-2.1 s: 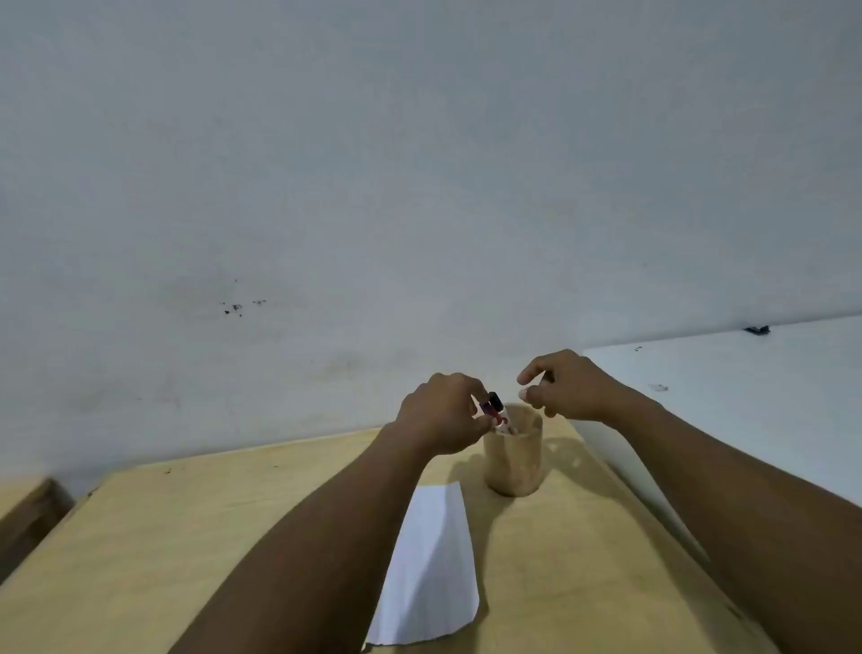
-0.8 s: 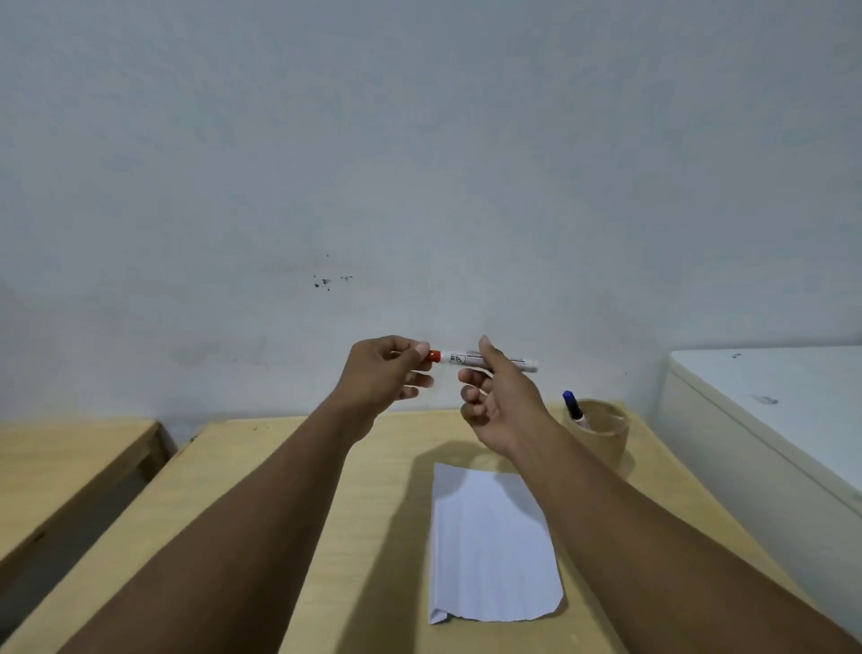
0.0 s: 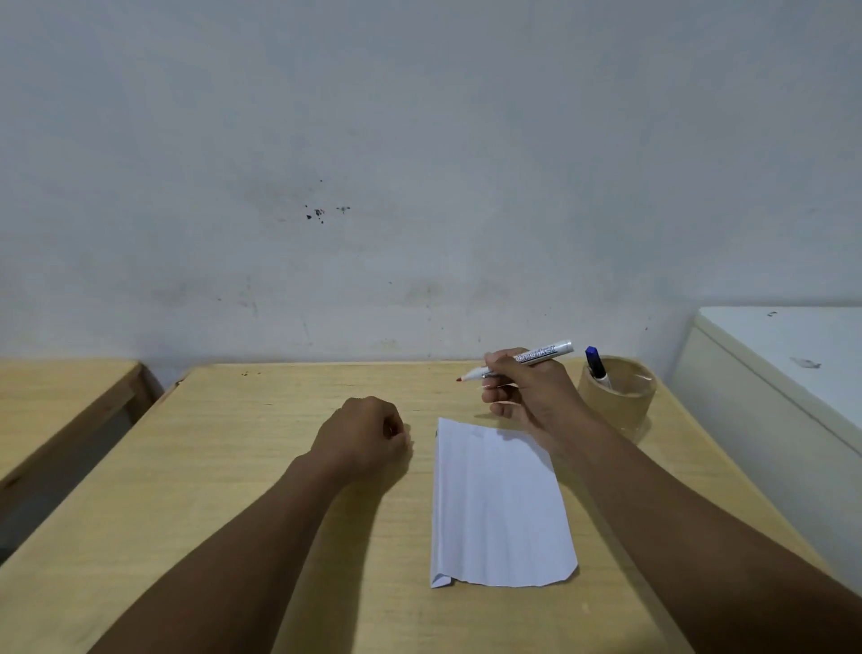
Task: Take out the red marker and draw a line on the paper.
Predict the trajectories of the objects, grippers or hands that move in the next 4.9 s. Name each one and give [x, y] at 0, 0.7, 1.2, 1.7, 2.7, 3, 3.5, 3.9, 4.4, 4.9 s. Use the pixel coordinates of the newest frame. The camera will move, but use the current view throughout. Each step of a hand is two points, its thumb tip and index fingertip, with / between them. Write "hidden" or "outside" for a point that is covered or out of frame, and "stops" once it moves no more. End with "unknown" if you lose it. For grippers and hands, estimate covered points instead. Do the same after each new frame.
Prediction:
red marker: [517, 360] [526, 366] [520, 375] [512, 383] [514, 393] [520, 395] [506, 395] [493, 399] [486, 401] [483, 402]
left hand: [402, 435]/[399, 442] [466, 428]/[427, 416] [452, 441]/[434, 431] [468, 439]/[441, 433] [494, 487]/[443, 472] [496, 532]/[447, 440] [479, 546]/[446, 441] [471, 549]/[448, 439] [470, 559]/[446, 439] [469, 571]/[448, 446]
right hand: [485, 357]/[486, 363] [494, 367]/[494, 371] [488, 373]/[491, 379] [479, 380]/[483, 386] [484, 394]/[482, 396] [491, 393]/[489, 394] [484, 395]/[477, 401] [462, 405]/[464, 412] [453, 404]/[459, 414] [450, 406]/[458, 416]

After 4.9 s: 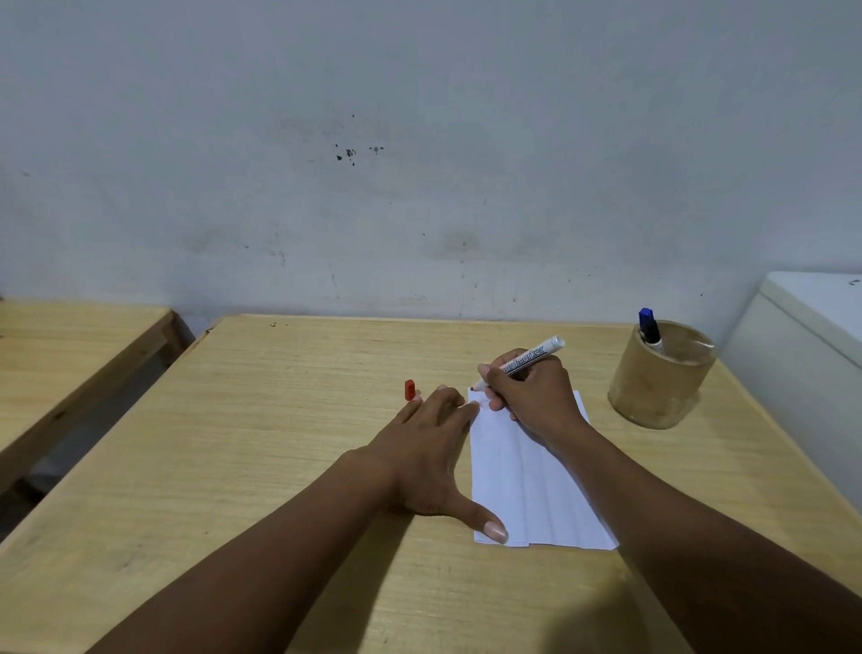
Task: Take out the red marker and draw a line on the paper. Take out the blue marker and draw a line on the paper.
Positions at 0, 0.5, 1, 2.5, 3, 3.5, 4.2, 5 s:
red marker: [519, 364] [534, 354] [556, 291] [683, 252] [703, 254] [672, 314] [661, 345] [661, 345]
blue marker: [652, 332] [652, 332] [652, 332] [652, 332] [652, 332] [652, 332] [651, 309] [544, 292]
red marker cap: [409, 390] [409, 390] hidden [571, 262] [626, 254] [652, 276] [661, 328] [661, 328]
blue marker cap: [646, 317] [646, 317] [646, 317] [646, 317] [646, 317] [646, 317] [635, 282] [471, 290]
left hand: [500, 532]/[479, 407] [501, 526]/[475, 400] [453, 370]/[447, 342] [570, 252]/[578, 271] [626, 241]/[627, 262] [658, 261]/[643, 276] [629, 261]/[630, 269] [462, 284]/[463, 305]
right hand: [483, 366]/[491, 377] [499, 352]/[500, 365] [526, 280]/[522, 300] [646, 238]/[639, 253] [663, 238]/[659, 258] [794, 263]/[761, 306] [719, 274]/[704, 298] [541, 275]/[534, 288]

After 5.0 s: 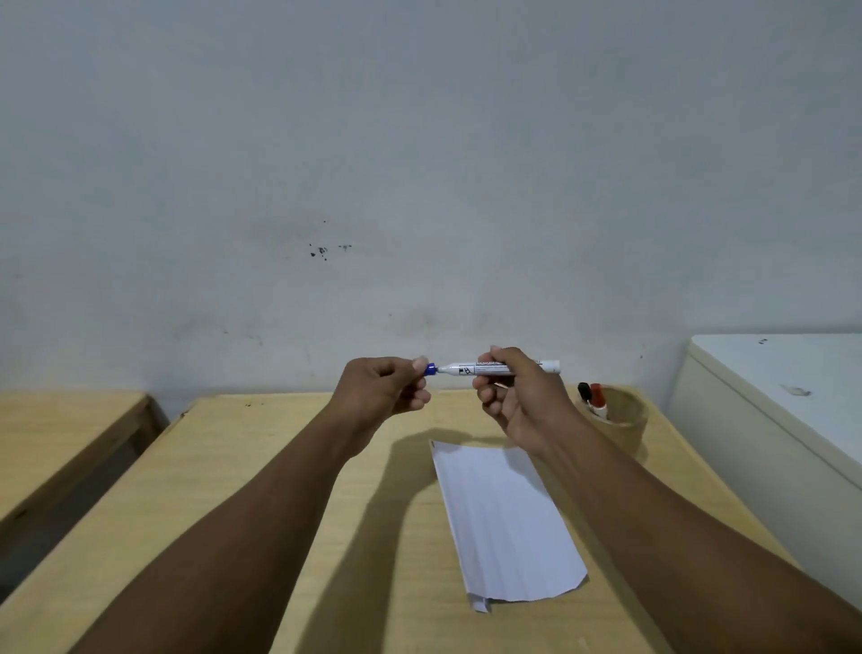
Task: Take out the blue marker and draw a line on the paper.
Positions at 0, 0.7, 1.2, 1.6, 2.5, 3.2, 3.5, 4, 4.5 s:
blue marker: [492, 368] [508, 400] [487, 434] [471, 429] [478, 424] [518, 342] [615, 321] [651, 330] [587, 368]
white sheet of paper: [505, 522] [505, 522] [492, 540] stops
blue marker cap: [430, 368] [415, 429] [405, 469] [402, 457] hidden [433, 350] [516, 323] [586, 330] [559, 327]
left hand: [421, 363]/[424, 381] [427, 450]/[412, 429] [448, 515]/[424, 468] [443, 516]/[421, 468] [444, 514]/[420, 471] [436, 332]/[435, 345] [513, 309]/[511, 316] [586, 322]/[580, 332] [568, 330]/[560, 331]
right hand: [489, 353]/[483, 365] [471, 398]/[471, 402] [453, 440]/[450, 444] [436, 439]/[442, 446] [445, 435]/[448, 442] [487, 337]/[477, 339] [581, 317]/[566, 323] [614, 318]/[607, 330] [676, 334]/[659, 372]

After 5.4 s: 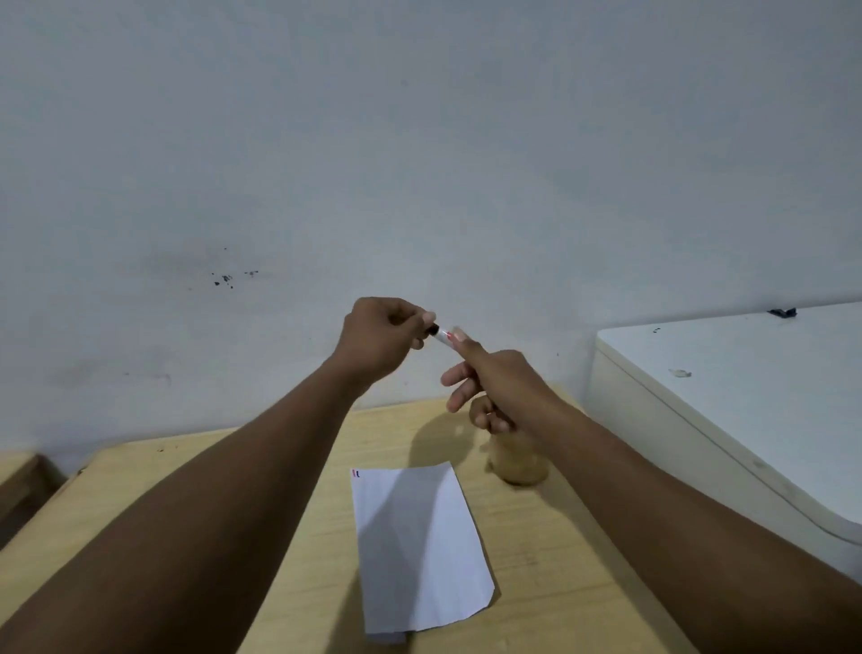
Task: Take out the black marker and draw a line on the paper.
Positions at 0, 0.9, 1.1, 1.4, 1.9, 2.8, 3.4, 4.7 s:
black marker: [455, 345] [425, 385] [426, 402] [414, 432] [409, 448] [400, 451] [412, 398] [481, 336]
black marker cap: [431, 328] [301, 414] [306, 446] [312, 491] [322, 502] [317, 496] [314, 492] [431, 337]
left hand: [431, 314]/[430, 326] [299, 398]/[303, 425] [312, 484]/[311, 493] [330, 501]/[326, 496] [368, 529]/[349, 481] [367, 528]/[352, 480] [306, 498]/[318, 490] [427, 333]/[429, 343]
right hand: [456, 328]/[449, 378] [392, 380]/[390, 384] [395, 409]/[388, 413] [377, 447]/[379, 449] [377, 461]/[376, 465] [370, 472]/[376, 474] [372, 404]/[380, 405] [456, 323]/[450, 338]

